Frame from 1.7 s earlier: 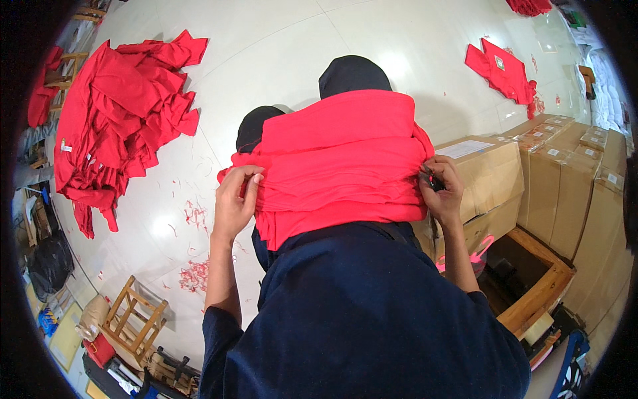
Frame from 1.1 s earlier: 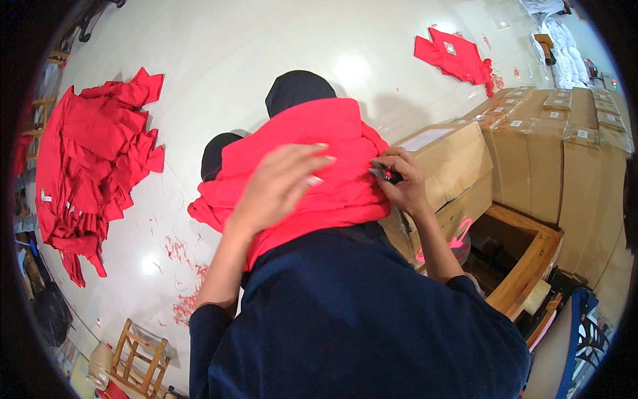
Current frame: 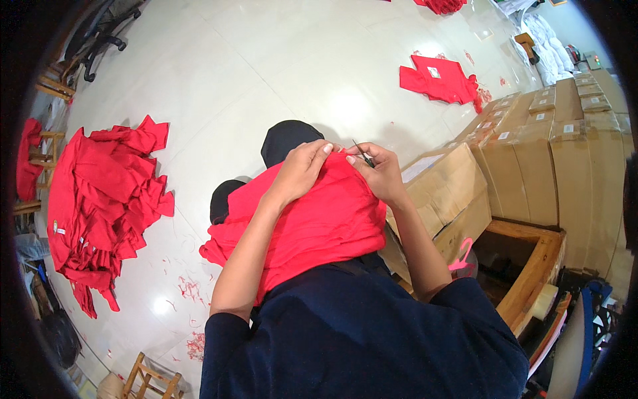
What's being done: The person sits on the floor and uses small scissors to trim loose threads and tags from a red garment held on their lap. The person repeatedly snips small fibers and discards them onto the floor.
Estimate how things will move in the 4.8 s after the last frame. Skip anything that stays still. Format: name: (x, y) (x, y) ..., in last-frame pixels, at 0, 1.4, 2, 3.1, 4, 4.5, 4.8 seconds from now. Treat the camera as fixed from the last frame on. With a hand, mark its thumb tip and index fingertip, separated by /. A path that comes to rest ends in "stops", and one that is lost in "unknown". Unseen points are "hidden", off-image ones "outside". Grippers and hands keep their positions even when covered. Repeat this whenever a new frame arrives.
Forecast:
red shirt: (314, 209) (316, 217) (279, 210) (327, 217) stops
small black thread snips: (365, 156) (365, 168) (358, 171) (372, 164) (368, 165) (364, 170) (365, 164)
left hand: (332, 150)/(332, 147) (329, 162)/(329, 164) (334, 179)/(336, 162) (337, 161)/(331, 154) (335, 157)/(337, 162) (340, 158)/(353, 164) (340, 160)/(347, 165)
right hand: (349, 158)/(347, 154) (355, 175)/(353, 174) (348, 170)/(347, 165) (361, 163)/(355, 169) (353, 169)/(350, 173) (345, 171)/(345, 164) (350, 162)/(348, 157)

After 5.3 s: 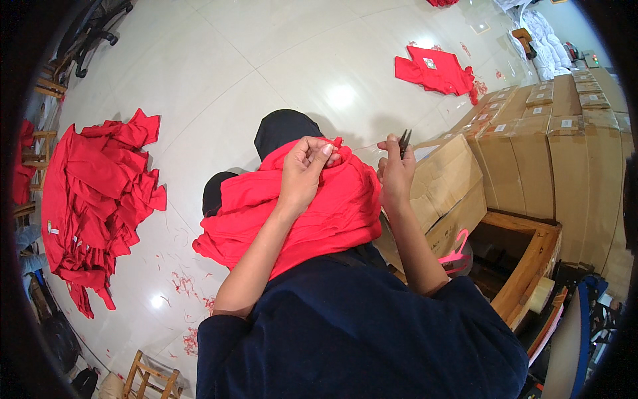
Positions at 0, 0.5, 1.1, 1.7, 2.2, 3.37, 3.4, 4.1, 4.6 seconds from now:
small black thread snips: (404, 146) (365, 150) (367, 151) (367, 151) (365, 152) (364, 154) (364, 154) (352, 181) (354, 175)
left hand: (327, 146)/(329, 148) (329, 149)/(326, 136) (312, 140)/(308, 138) (338, 154)/(336, 138) (332, 179)/(330, 175) (334, 148)/(338, 148) (333, 148)/(336, 148) (329, 152)/(333, 151) (326, 157)/(329, 156)
right hand: (391, 135)/(384, 141) (351, 149)/(342, 159) (353, 148)/(359, 166) (350, 153)/(345, 157) (348, 155)/(345, 157) (348, 157)/(343, 160) (349, 157)/(344, 161) (357, 162)/(342, 179) (356, 161)/(343, 177)

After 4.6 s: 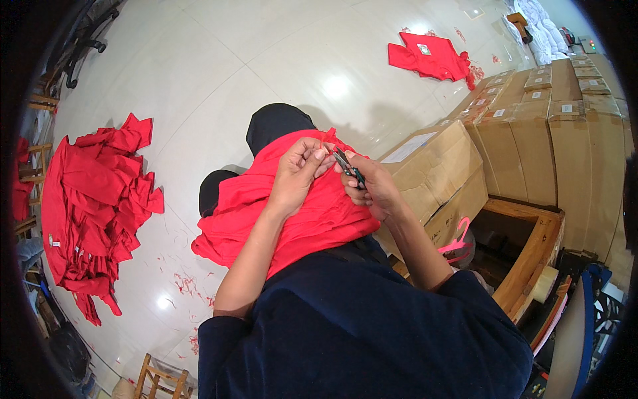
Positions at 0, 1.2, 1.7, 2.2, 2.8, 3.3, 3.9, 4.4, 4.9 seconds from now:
small black thread snips: (349, 168) (348, 172) (349, 165) (347, 162) (355, 158) (351, 166) (352, 167) (353, 167) (373, 153)
left hand: (320, 150)/(322, 149) (316, 150)/(320, 153) (319, 148)/(321, 152) (316, 146)/(320, 150) (316, 146)/(321, 151) (326, 154)/(327, 157) (334, 165)/(334, 166) (335, 164)/(335, 166) (321, 156)/(325, 163)
right hand: (350, 153)/(338, 170) (344, 155)/(337, 174) (341, 167)/(353, 154) (340, 164)/(350, 152) (346, 157)/(356, 151) (344, 167)/(356, 161) (345, 168)/(357, 163) (346, 168)/(355, 164) (354, 146)/(362, 140)

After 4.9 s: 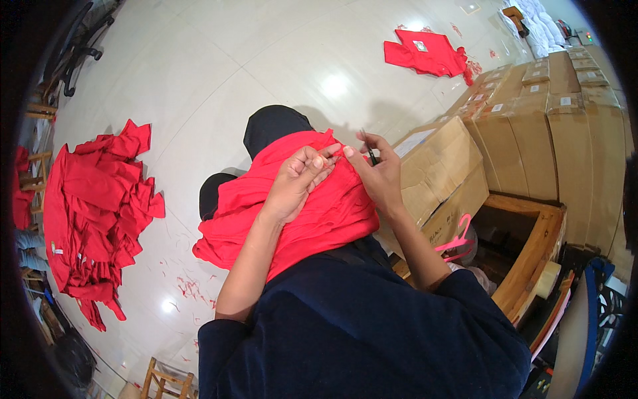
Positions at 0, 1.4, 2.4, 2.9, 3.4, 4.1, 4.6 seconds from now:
red shirt: (314, 206) (323, 204) (320, 205) (315, 200) (298, 200) (305, 201) (308, 199)
small black thread snips: (371, 153) (362, 136) (346, 161) (362, 157) (355, 146) (359, 150) (350, 164)
left hand: (318, 157)/(323, 164) (332, 153)/(329, 156) (328, 149)/(328, 154) (300, 149)/(310, 158) (177, 268)/(171, 272) (322, 146)/(321, 154) (304, 134)/(295, 134)
right hand: (351, 146)/(360, 139) (341, 140)/(343, 137) (344, 166)/(349, 150) (351, 156)/(361, 146) (338, 149)/(338, 150) (337, 159)/(339, 151) (337, 165)/(346, 163)

